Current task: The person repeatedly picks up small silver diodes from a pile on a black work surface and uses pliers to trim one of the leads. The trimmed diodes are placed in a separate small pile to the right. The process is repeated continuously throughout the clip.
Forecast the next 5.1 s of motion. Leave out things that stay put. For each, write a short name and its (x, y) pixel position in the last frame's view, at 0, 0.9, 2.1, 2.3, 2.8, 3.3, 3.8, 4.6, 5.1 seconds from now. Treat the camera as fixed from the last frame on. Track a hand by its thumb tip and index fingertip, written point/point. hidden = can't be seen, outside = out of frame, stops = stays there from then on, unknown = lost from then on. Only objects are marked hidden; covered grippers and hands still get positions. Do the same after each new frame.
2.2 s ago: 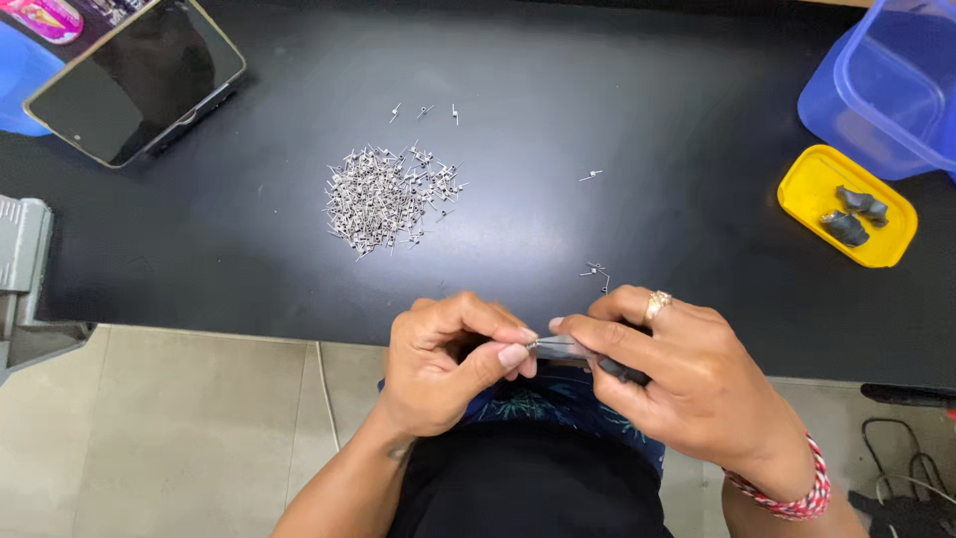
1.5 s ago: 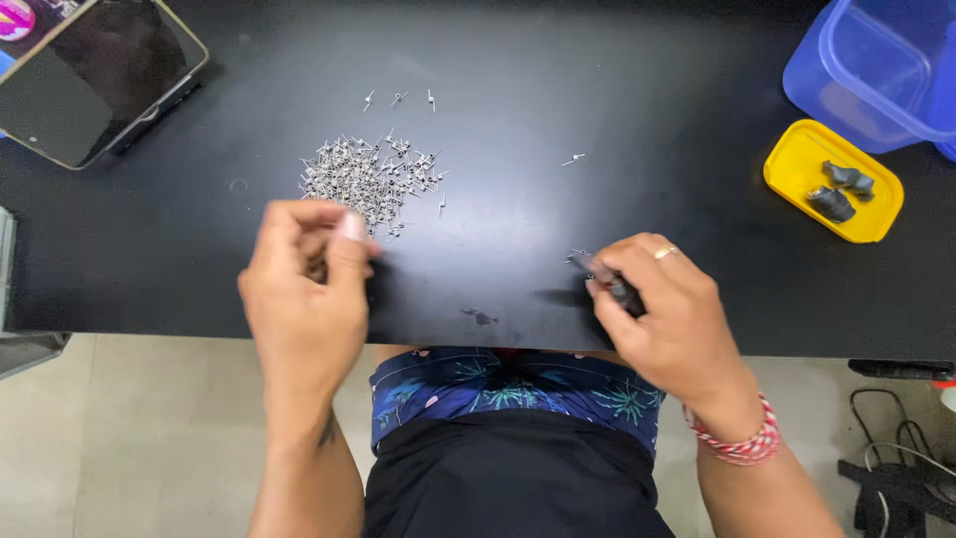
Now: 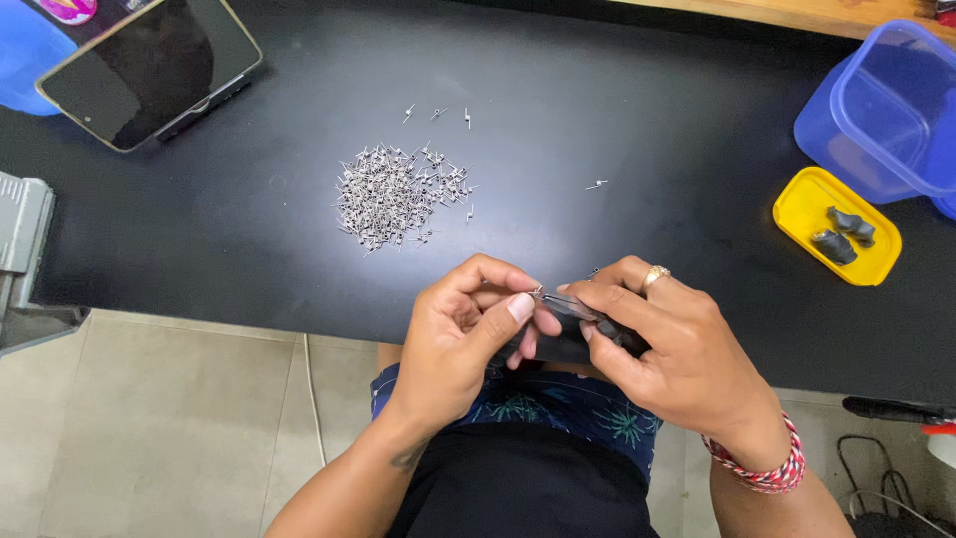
black-handled pliers: (595, 317) (603, 344) (601, 378) (592, 387) (660, 290) (642, 294) (649, 318) (604, 324) (588, 335)
black brass-tipped hand tool: hidden hidden (480, 376) (487, 366) (501, 348) (511, 334) (532, 350) (498, 347) (494, 343)
small silver diode: (538, 293) (545, 321) (517, 391) (524, 391) hidden hidden hidden hidden hidden
small silver diode: (601, 276) (601, 276) (601, 276) (601, 276) (601, 276) (590, 292) (578, 338) (527, 292) (527, 302)
left hand: (528, 300)/(532, 296) (533, 329)/(532, 330) (514, 386)/(510, 363) (519, 382)/(519, 378) (361, 199)/(358, 222) (545, 327)/(559, 310) (571, 345)/(556, 318) (515, 300)/(527, 295) (519, 297)/(518, 313)
right hand: (596, 327)/(566, 298) (594, 347)/(570, 321) (593, 374)/(575, 345) (582, 382)/(568, 354) (654, 299)/(646, 291) (597, 292)/(626, 297) (594, 332)/(616, 322) (602, 330)/(573, 296) (588, 337)/(556, 313)

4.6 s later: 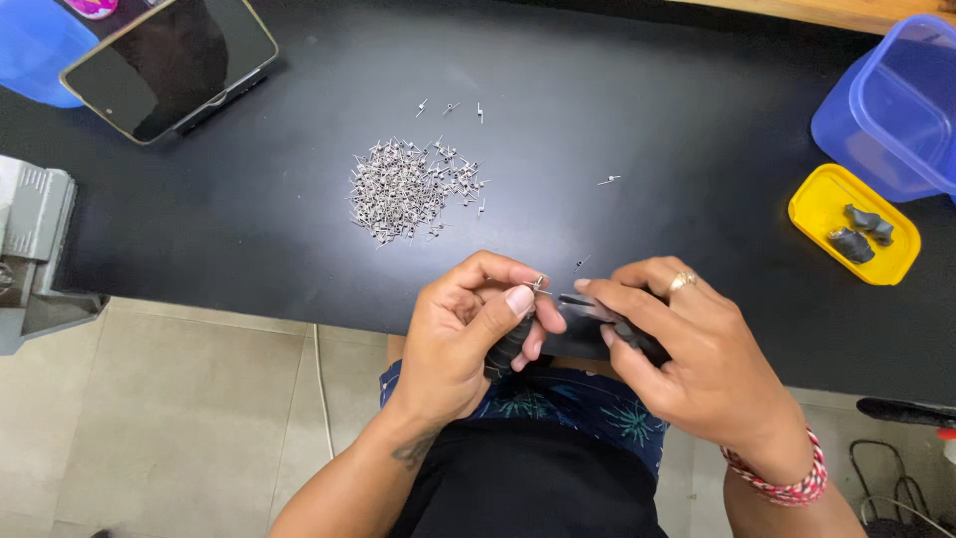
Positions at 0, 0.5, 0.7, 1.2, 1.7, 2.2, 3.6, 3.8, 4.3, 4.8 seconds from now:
black-handled pliers: (615, 320) (599, 330) (602, 336) (610, 344) (606, 345) (647, 338) (610, 309) (597, 310) (595, 318) (603, 334)
black brass-tipped hand tool: (509, 341) (506, 336) (480, 325) (470, 329) (458, 334) (445, 339) (505, 329) (504, 335) (490, 313) (492, 342)
small silver diode: (539, 285) (539, 296) (545, 303) (550, 314) (549, 325) hidden hidden hidden hidden hidden
small silver diode: (580, 263) (580, 263) (580, 263) (580, 263) (580, 263) (580, 263) (536, 279) (540, 282) (527, 288) (539, 302)
left hand: (527, 294)/(539, 289) (531, 291)/(529, 307) (532, 308)/(531, 306) (536, 319)/(537, 317) (532, 329)/(532, 323) (507, 339)/(504, 335) (521, 286)/(532, 284) (526, 290)/(533, 287) (535, 306)/(523, 279) (534, 318)/(527, 310)
right hand: (614, 325)/(584, 291) (599, 332)/(567, 308) (608, 344)/(568, 315) (615, 351)/(574, 319) (606, 339)/(579, 310) (641, 344)/(626, 324) (610, 314)/(578, 285) (599, 317)/(568, 285) (599, 330)/(569, 301) (607, 341)/(570, 316)

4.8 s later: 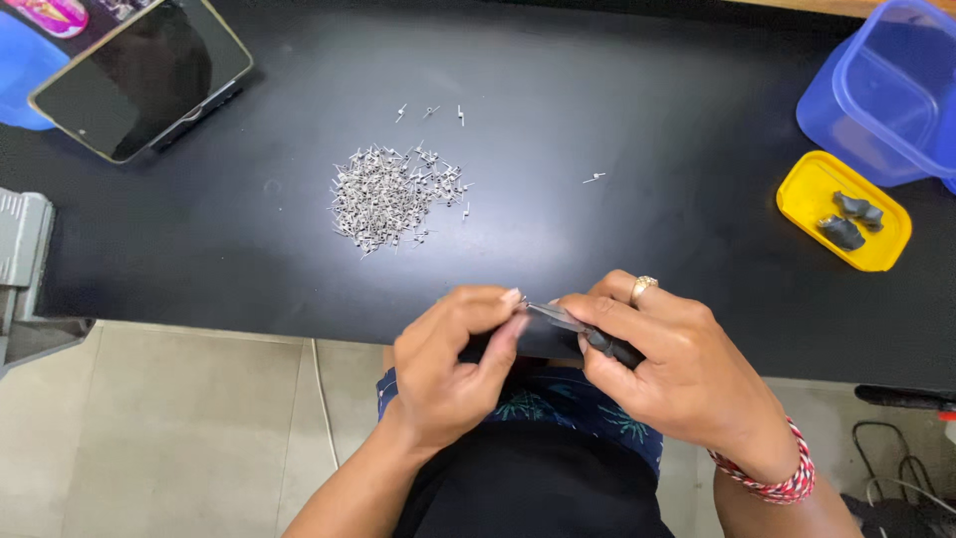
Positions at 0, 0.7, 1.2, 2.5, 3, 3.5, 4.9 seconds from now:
black-handled pliers: (589, 332) (599, 328) (581, 355) (631, 262) (605, 302) (586, 306) (593, 325)
black brass-tipped hand tool: (476, 345) hidden hidden (509, 317) (491, 330) hidden hidden
small silver diode: (524, 302) (512, 305) (515, 345) hidden hidden hidden hidden
small silver diode: (595, 178) (595, 178) (595, 178) (561, 286) (515, 275) (520, 279) (519, 306)
left hand: (517, 319)/(510, 312) (509, 315)/(501, 277) (503, 345)/(503, 345) (550, 305)/(546, 273) (502, 287)/(508, 283) (510, 290)/(509, 285) (508, 312)/(512, 307)
right hand: (593, 339)/(555, 315) (605, 337)/(569, 304) (585, 347)/(552, 331) (566, 290)/(586, 266) (596, 312)/(578, 286) (590, 317)/(556, 294) (596, 327)/(565, 296)

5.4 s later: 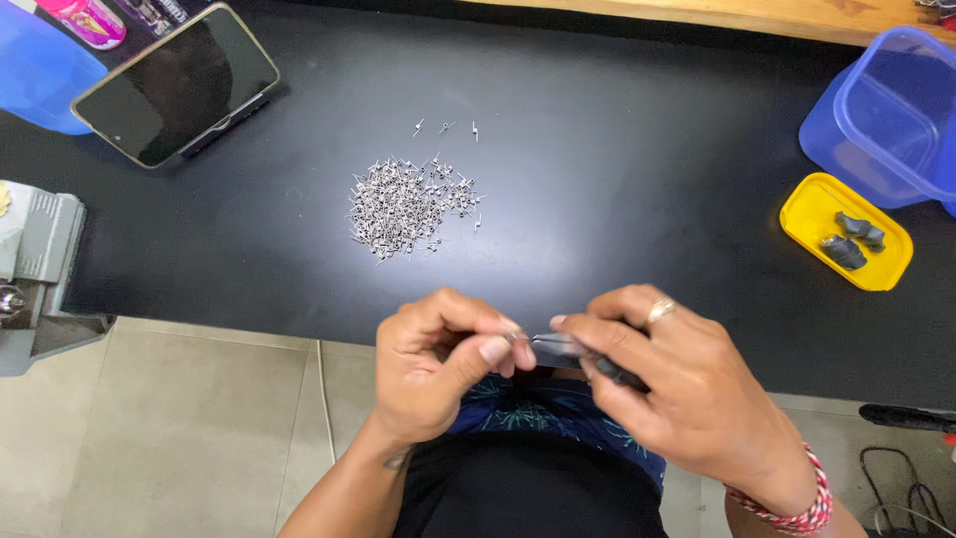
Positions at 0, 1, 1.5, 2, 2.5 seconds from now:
black-handled pliers: (589, 357) (585, 354) (589, 353) (577, 348) (621, 318)
black brass-tipped hand tool: (447, 353) (491, 374) (490, 365) (436, 328) (383, 292)
left hand: (503, 342)/(504, 336) (515, 322)/(527, 325) (503, 332)/(515, 328) (507, 348)/(505, 338) (436, 271)/(425, 260)
right hand: (591, 359)/(561, 327) (591, 361)/(559, 339) (597, 363)/(568, 339) (578, 353)/(557, 323) (615, 328)/(597, 299)

